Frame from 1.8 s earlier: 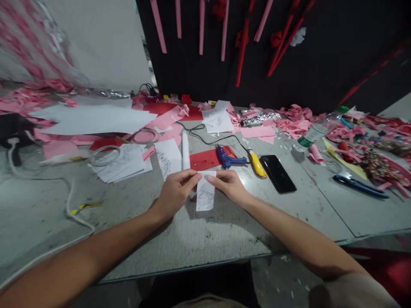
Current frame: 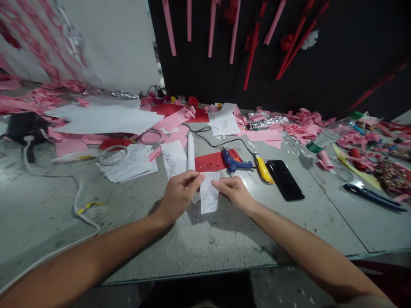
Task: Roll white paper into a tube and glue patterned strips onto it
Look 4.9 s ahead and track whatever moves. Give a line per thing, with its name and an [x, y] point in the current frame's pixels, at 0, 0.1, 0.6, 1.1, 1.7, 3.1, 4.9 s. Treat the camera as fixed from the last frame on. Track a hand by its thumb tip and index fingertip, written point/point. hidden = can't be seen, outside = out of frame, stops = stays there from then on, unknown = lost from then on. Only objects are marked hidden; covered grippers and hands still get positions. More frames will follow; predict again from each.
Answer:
small white patterned paper strip: [209, 192] [209, 192] [206, 184] [207, 175] [212, 170] [209, 179] [209, 182]
left hand: [205, 175]/[204, 184] [204, 175]/[204, 183] [201, 170]/[201, 178] [198, 165]/[197, 172] [203, 169]/[202, 174] [209, 182]/[212, 175] unknown
right hand: [212, 182]/[211, 195] [211, 183]/[210, 195] [207, 186]/[210, 199] [213, 179]/[212, 187] [220, 170]/[218, 172] [216, 176]/[214, 182] [215, 176]/[214, 183]

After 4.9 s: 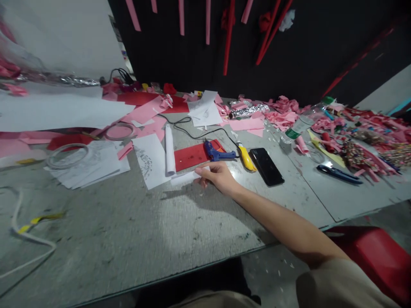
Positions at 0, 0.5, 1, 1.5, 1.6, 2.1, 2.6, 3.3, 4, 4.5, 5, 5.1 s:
right hand: [194, 170]/[194, 178] [194, 169]/[194, 175] [195, 166]/[194, 175] [193, 171]/[190, 173] [192, 174]/[188, 175] [191, 175]/[188, 179] [191, 175]/[189, 181] [190, 178]/[188, 181] [190, 178]/[188, 182] [189, 180]/[190, 183] [191, 174]/[191, 184] [191, 173]/[191, 184]

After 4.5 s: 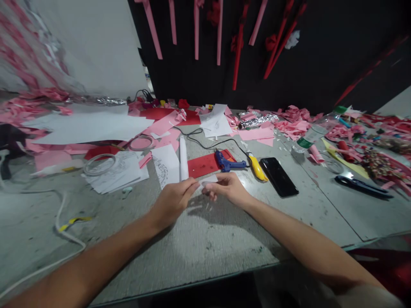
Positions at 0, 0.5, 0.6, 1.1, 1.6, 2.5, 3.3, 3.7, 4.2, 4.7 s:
small white patterned paper strip: [201, 185] [202, 183] [202, 182] [203, 182] [196, 171] [205, 180] [202, 197] [202, 204] [187, 185] [198, 182]
left hand: [198, 185]/[199, 192] [199, 184]/[198, 191] [199, 183]/[198, 192] [204, 184]/[200, 196] [195, 178]/[189, 191] [203, 185]/[198, 197] [206, 190]/[203, 199] [205, 189]/[203, 193] [177, 164]/[175, 173] [192, 174]/[189, 175]
right hand: [204, 188]/[204, 190] [205, 182]/[205, 192] [206, 182]/[205, 192] [207, 180]/[206, 190] [217, 178]/[214, 183] [208, 179]/[209, 193] [206, 180]/[214, 194] [199, 193]/[213, 205] [198, 195]/[210, 207] [202, 185]/[203, 190]

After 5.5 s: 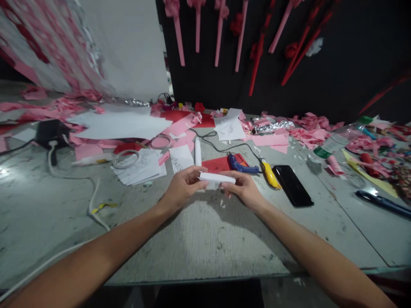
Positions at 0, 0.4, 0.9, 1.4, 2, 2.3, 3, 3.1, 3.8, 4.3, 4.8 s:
small white patterned paper strip: [216, 179] [215, 179] [216, 181] [215, 182] [215, 184] [215, 184] [215, 187] [215, 187] [215, 190] [216, 191] [217, 184]
left hand: [210, 181]/[207, 171] [209, 180]/[208, 176] [210, 179]/[209, 178] [210, 180]/[209, 177] [209, 175]/[209, 181] [210, 178]/[209, 178] [212, 181]/[213, 183] [212, 181]/[213, 183] [215, 184]/[213, 192] [215, 187]/[214, 192] [212, 181]/[210, 177]
right hand: [220, 182]/[217, 174] [221, 178]/[217, 178] [221, 178]/[217, 181] [222, 181]/[218, 176] [223, 181]/[218, 178] [220, 180]/[216, 178] [218, 183]/[216, 188] [218, 183]/[216, 188] [217, 186]/[218, 194] [217, 186]/[216, 193] [223, 179]/[221, 185]

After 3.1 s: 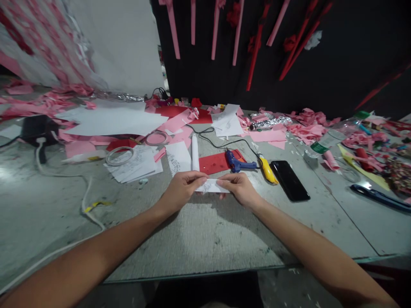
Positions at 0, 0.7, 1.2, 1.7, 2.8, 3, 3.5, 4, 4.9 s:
left hand: [209, 179]/[210, 181] [212, 183]/[210, 190] [212, 185]/[212, 191] [209, 180]/[207, 175] [205, 179]/[205, 178] [203, 178]/[203, 177] [209, 184]/[208, 181] stops
right hand: [215, 182]/[214, 186] [214, 184]/[215, 193] [214, 185]/[214, 192] [220, 177]/[218, 183] [220, 178]/[218, 179] [219, 180]/[216, 179] [221, 177]/[218, 177] [218, 186]/[215, 172] [221, 177]/[217, 176]

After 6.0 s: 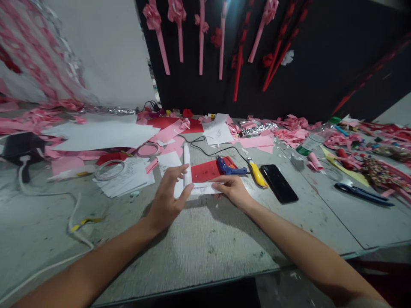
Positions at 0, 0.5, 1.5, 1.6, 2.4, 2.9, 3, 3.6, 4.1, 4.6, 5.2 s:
left hand: [191, 185]/[190, 169] [188, 191]/[180, 175] [200, 194]/[201, 187] [200, 194]/[201, 187] [201, 195]/[204, 191] [200, 194]/[203, 193] [200, 193]/[202, 193] [199, 193]/[202, 194] [198, 190]/[196, 184] [202, 192]/[204, 190] [202, 190]/[198, 203]
right hand: [211, 185]/[208, 185] [212, 182]/[211, 183] [212, 184]/[210, 184] [212, 184]/[210, 184] [210, 187]/[208, 188] [209, 189]/[206, 188] [208, 192]/[204, 188] [208, 193]/[205, 186] [207, 193]/[202, 189] [207, 194]/[204, 192] [208, 191]/[207, 195]

